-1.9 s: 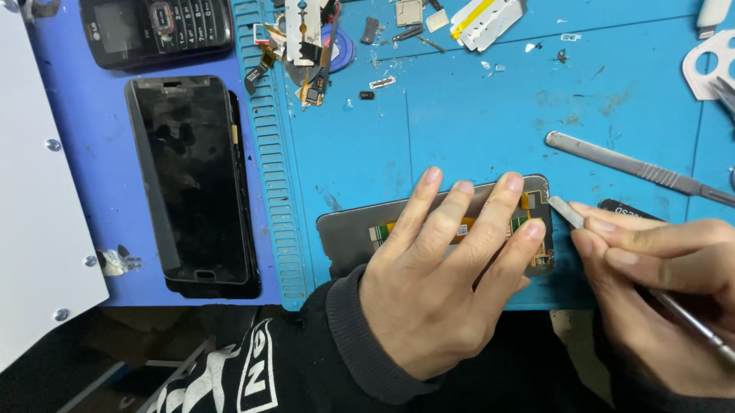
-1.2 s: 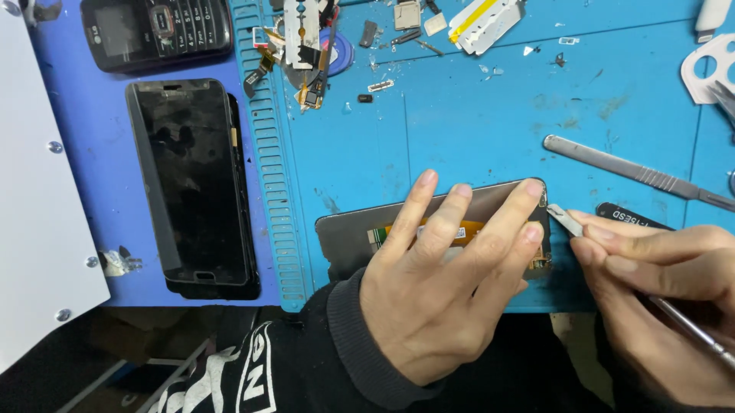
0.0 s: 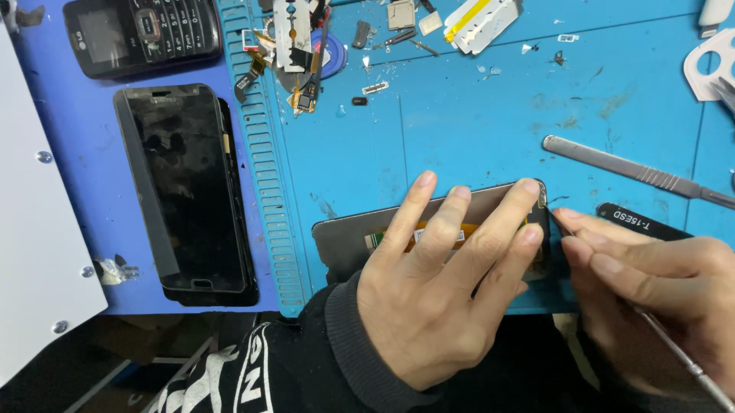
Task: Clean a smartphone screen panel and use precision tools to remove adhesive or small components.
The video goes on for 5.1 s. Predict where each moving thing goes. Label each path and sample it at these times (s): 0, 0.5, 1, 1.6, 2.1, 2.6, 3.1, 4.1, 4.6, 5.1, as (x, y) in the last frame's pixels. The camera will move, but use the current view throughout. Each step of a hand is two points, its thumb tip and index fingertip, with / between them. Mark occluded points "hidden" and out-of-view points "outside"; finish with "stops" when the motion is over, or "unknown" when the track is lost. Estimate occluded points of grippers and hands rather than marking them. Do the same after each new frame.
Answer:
metal precision knife with flat blade: (641, 311) (634, 309) (629, 319) (630, 303) (673, 303) (675, 280) (637, 313) (632, 308) (632, 308) (628, 303)
right hand: (582, 248)/(576, 252) (571, 241)/(597, 243) (558, 256)/(589, 256) (565, 238)/(578, 230) (609, 245)/(632, 258) (599, 241)/(625, 245) (562, 250)/(585, 253) (562, 249)/(582, 252) (564, 259)/(584, 253) (561, 256)/(584, 249)

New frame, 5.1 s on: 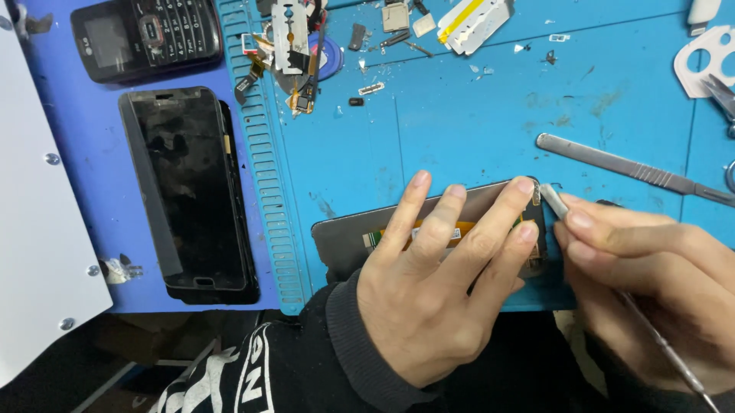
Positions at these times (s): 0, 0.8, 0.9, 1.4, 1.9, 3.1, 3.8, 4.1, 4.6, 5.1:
metal precision knife with flat blade: (626, 298) (628, 308) (626, 301) (624, 297) (620, 293) (619, 293) (614, 302) (626, 314) (621, 310) (614, 305)
right hand: (560, 253)/(582, 245) (563, 263)/(580, 256) (558, 251)/(581, 248) (562, 248)/(582, 246) (560, 244)/(577, 242) (557, 248)/(579, 253) (559, 251)/(578, 248) (564, 267)/(580, 266) (564, 249)/(580, 252) (550, 247)/(569, 246)

